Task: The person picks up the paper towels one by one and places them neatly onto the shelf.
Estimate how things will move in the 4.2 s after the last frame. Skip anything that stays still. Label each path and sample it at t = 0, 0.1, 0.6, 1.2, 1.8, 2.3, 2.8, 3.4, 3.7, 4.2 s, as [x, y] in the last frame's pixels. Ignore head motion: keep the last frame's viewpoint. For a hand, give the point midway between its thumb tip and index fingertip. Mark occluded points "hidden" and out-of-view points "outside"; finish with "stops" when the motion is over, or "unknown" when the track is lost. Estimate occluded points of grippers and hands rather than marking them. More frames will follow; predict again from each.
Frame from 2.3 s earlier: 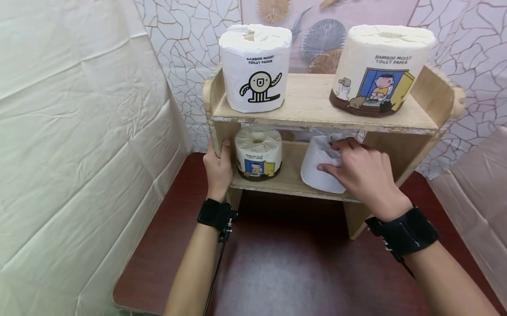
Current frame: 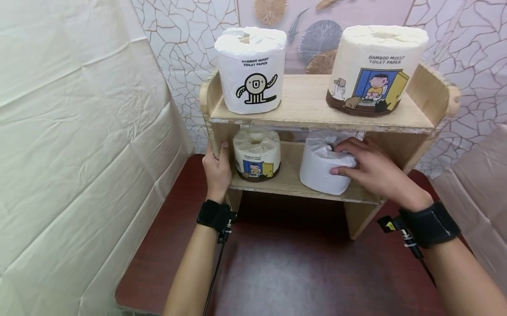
right hand: [336, 163] [337, 162] [340, 154] [330, 154] [323, 157] [323, 147] [346, 155] [339, 159] stops

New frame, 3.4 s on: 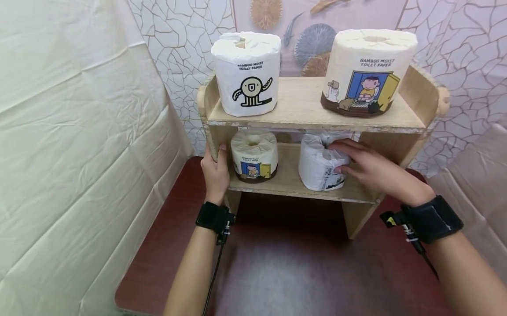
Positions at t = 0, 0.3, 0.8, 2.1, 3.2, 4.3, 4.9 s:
right hand: [335, 159] [335, 160] [334, 158] [322, 156] [359, 140] [339, 157] [339, 155]

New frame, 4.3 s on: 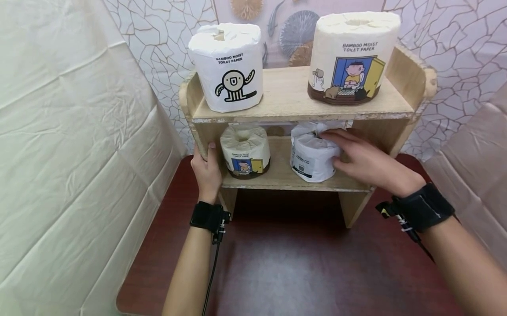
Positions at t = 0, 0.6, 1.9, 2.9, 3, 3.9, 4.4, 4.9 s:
right hand: [329, 148] [329, 147] [324, 143] [318, 145] stops

